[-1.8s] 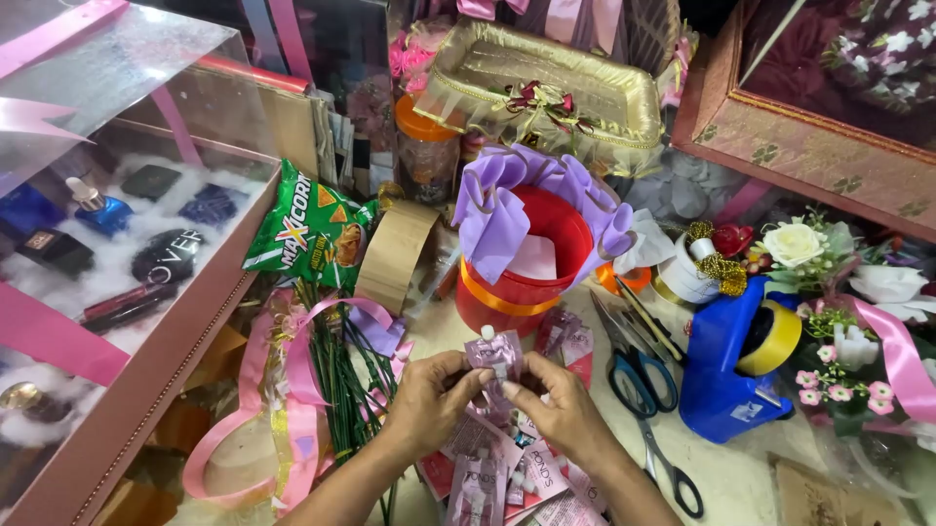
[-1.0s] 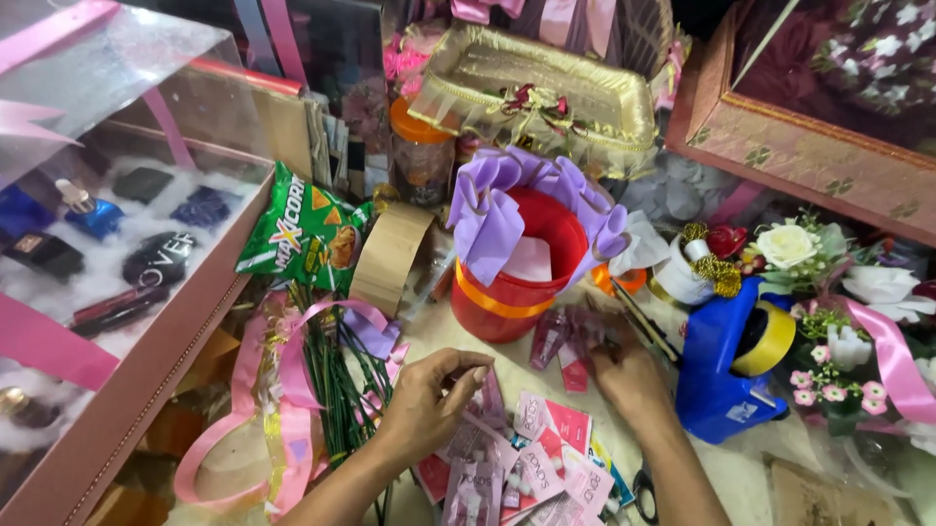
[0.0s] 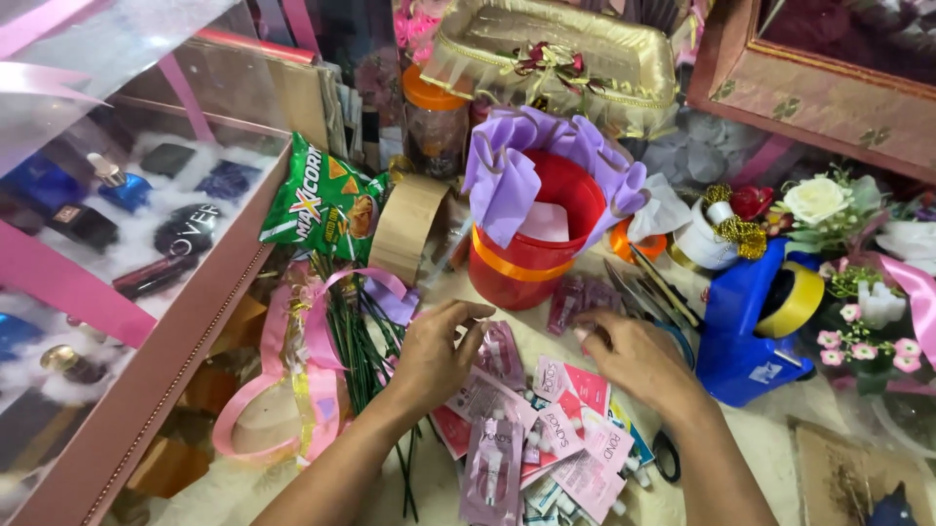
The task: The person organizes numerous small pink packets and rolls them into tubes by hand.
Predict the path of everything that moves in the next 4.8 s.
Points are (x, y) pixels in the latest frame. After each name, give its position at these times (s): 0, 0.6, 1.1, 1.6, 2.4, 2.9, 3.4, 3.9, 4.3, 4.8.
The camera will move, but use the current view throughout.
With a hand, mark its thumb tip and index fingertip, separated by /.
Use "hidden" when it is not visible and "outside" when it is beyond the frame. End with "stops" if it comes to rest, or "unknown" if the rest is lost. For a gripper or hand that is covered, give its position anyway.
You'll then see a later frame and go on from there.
pink spouted sachet: (500, 354) (499, 348) (516, 352) (518, 359) (506, 338) (524, 341) (528, 338) (527, 344) (515, 326) (505, 344)
left hand: (482, 327)/(494, 314) (491, 341)/(483, 300) (509, 342)/(510, 324) (518, 333)/(516, 350) (494, 319)/(501, 299) (540, 369)/(549, 361) (537, 374)/(542, 372) (524, 346)/(497, 377) (533, 353)/(528, 328) (512, 333)/(516, 337)
right hand: (584, 334)/(574, 323) (516, 351)/(508, 322) (534, 335)/(530, 345) (532, 357)/(519, 334) (545, 360)/(531, 363) (545, 359)/(524, 358) (546, 357)/(548, 367) (545, 358)/(529, 344) (522, 373)/(526, 360) (548, 357)/(526, 356)

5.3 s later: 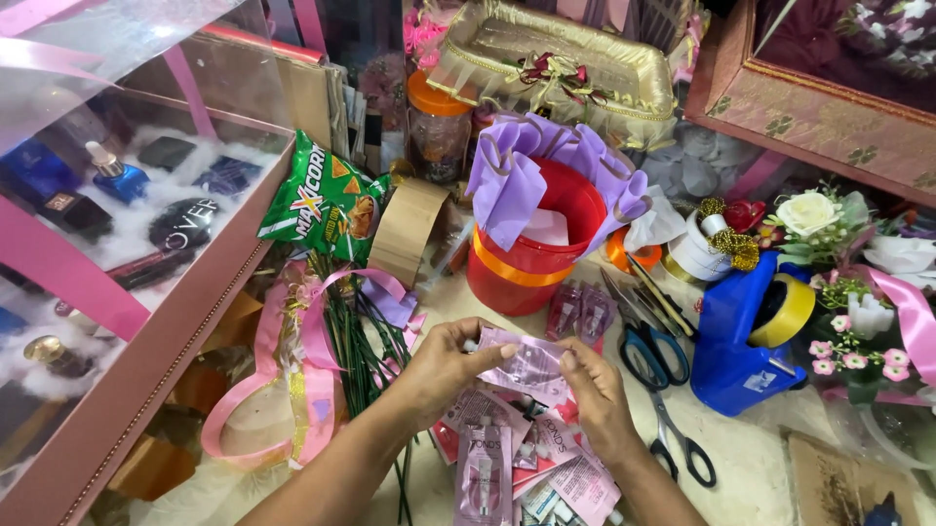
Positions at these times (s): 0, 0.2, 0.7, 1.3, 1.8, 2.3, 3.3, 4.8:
pink spouted sachet: (522, 364) (523, 384) (519, 384) (526, 389) (526, 391) (522, 393) (527, 399) (522, 421)
left hand: (515, 351)/(509, 347) (519, 368)/(514, 367) (524, 368)/(520, 366) (512, 365)/(538, 359) (516, 342)/(539, 362) (526, 366)/(532, 372) (530, 367)/(523, 394) (530, 394)/(527, 403)
right hand: (563, 354)/(536, 360) (553, 361)/(537, 374) (546, 368)/(525, 352) (564, 371)/(541, 355) (568, 371)/(545, 365) (551, 372)/(531, 347) (553, 365)/(553, 386) (537, 385)/(540, 401)

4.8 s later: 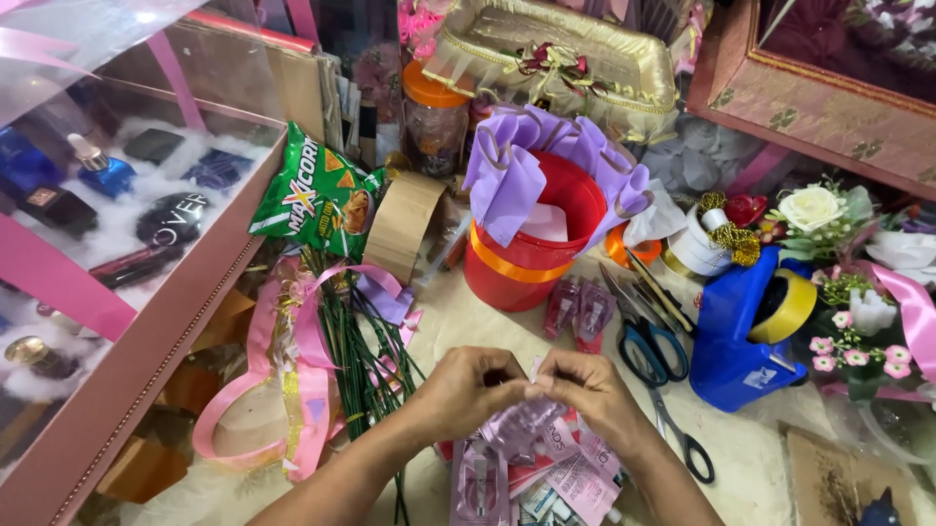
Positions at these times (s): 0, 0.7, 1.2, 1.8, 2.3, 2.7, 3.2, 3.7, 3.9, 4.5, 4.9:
pink spouted sachet: (519, 418) (526, 386) (531, 397) (519, 390) (503, 386) (508, 383) (515, 385) (508, 392) (504, 391) (513, 399) (521, 397)
left hand: (528, 391)/(524, 400) (521, 352)/(519, 360) (535, 366)/(540, 370) (521, 349)/(510, 369) (508, 335)/(513, 349) (517, 341)/(519, 343) (519, 344)/(523, 351) (522, 348)/(516, 366) (515, 345)/(513, 363) (527, 353)/(524, 371) (529, 362)/(535, 360)
right hand: (534, 381)/(537, 398) (543, 368)/(530, 363) (534, 366)/(516, 346) (539, 375)/(535, 345) (518, 386)/(514, 338) (522, 385)/(519, 337) (538, 368)/(527, 387) (521, 378)/(499, 380) (519, 376)/(530, 400) (530, 367)/(534, 387) (544, 363)/(540, 383)

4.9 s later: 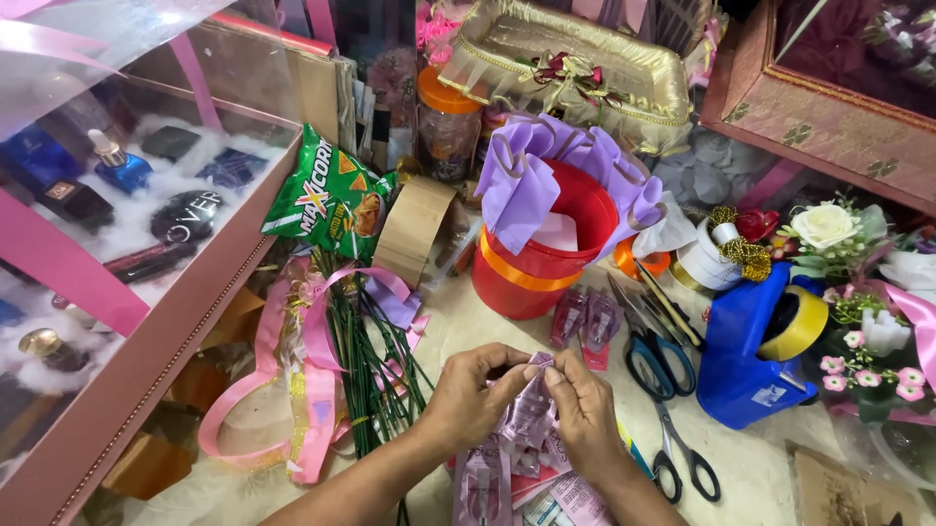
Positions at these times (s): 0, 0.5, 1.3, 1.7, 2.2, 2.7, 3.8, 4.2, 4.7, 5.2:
pink spouted sachet: (528, 405) (516, 427) (502, 408) (512, 393) (522, 392) (535, 412) (557, 397) (547, 372) (553, 381) (563, 398)
left hand: (537, 370)/(542, 368) (529, 369)/(522, 388) (510, 350)/(510, 363) (522, 344)/(530, 357) (529, 365)/(540, 357) (546, 382)/(547, 386) (573, 364)/(567, 373) (558, 344)/(550, 350) (557, 350)/(550, 358) (571, 364)/(565, 371)
right hand: (551, 371)/(547, 391) (535, 384)/(531, 406) (517, 384)/(532, 407) (537, 373)/(548, 401) (546, 376)/(521, 358) (549, 369)/(550, 381) (575, 385)/(587, 404) (553, 406)/(552, 371) (598, 388)/(594, 363) (582, 390)/(589, 414)

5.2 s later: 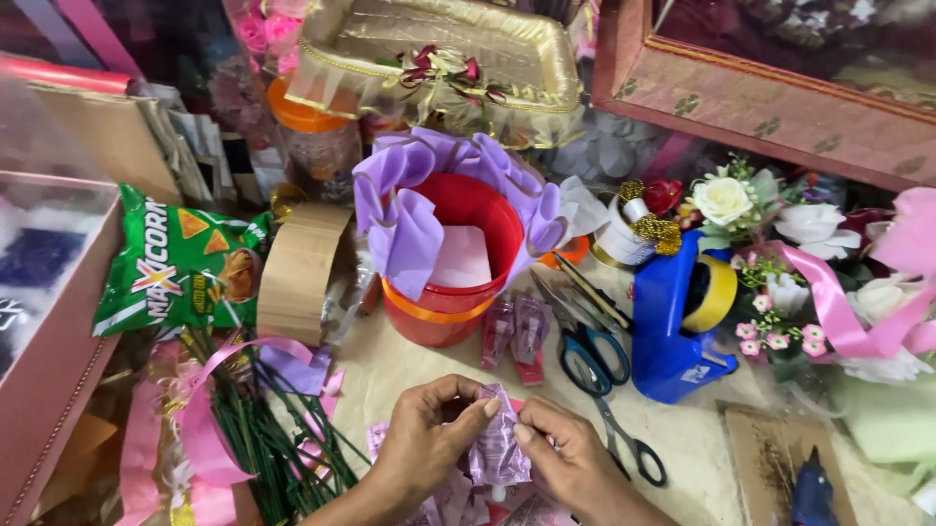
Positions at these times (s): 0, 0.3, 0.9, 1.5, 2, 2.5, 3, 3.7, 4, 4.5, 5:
right hand: (515, 427)/(528, 448) (540, 433)/(542, 453) (753, 346)/(734, 345) (710, 329)/(704, 329) (729, 342)/(724, 350) (721, 370)/(714, 372) (703, 369)/(699, 388) (707, 369)/(702, 394) (706, 368)/(698, 399) (706, 374)/(702, 397) (697, 382)/(698, 407)

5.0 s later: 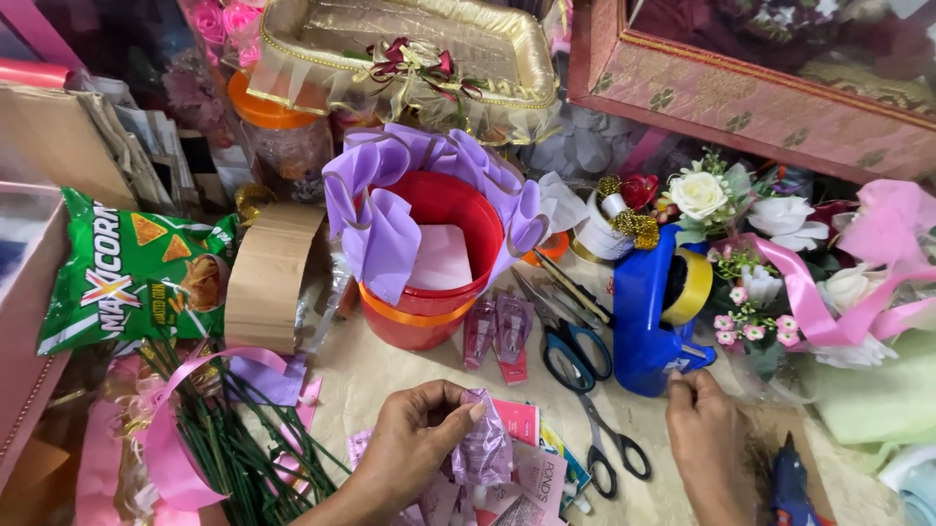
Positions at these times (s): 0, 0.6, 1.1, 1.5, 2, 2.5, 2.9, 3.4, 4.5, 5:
pink spouted sachet: (481, 443) (473, 428) (462, 429) (460, 426) (457, 426) (453, 427) (458, 426) (454, 428) (446, 417) (459, 421)
piece of clear tape: (676, 371) (507, 410) (469, 411) (464, 406) (455, 403) (451, 407) (459, 410) (453, 400) (444, 372) hidden
left hand: (483, 407)/(478, 417) (474, 388)/(469, 398) (464, 384)/(455, 397) (461, 383)/(456, 391) (458, 379)/(450, 392) (459, 380)/(452, 390) (459, 382)/(453, 392) (458, 382)/(454, 392) (454, 370)/(449, 384) (459, 378)/(464, 386)
right hand: (676, 376)/(677, 400) (514, 414)/(519, 427) (469, 413)/(482, 427) (464, 405)/(478, 424) (458, 407)/(464, 412) (458, 413)/(460, 417) (467, 410)/(465, 416) (459, 404)/(458, 406) (462, 394)/(448, 362) (464, 387)/(459, 378)

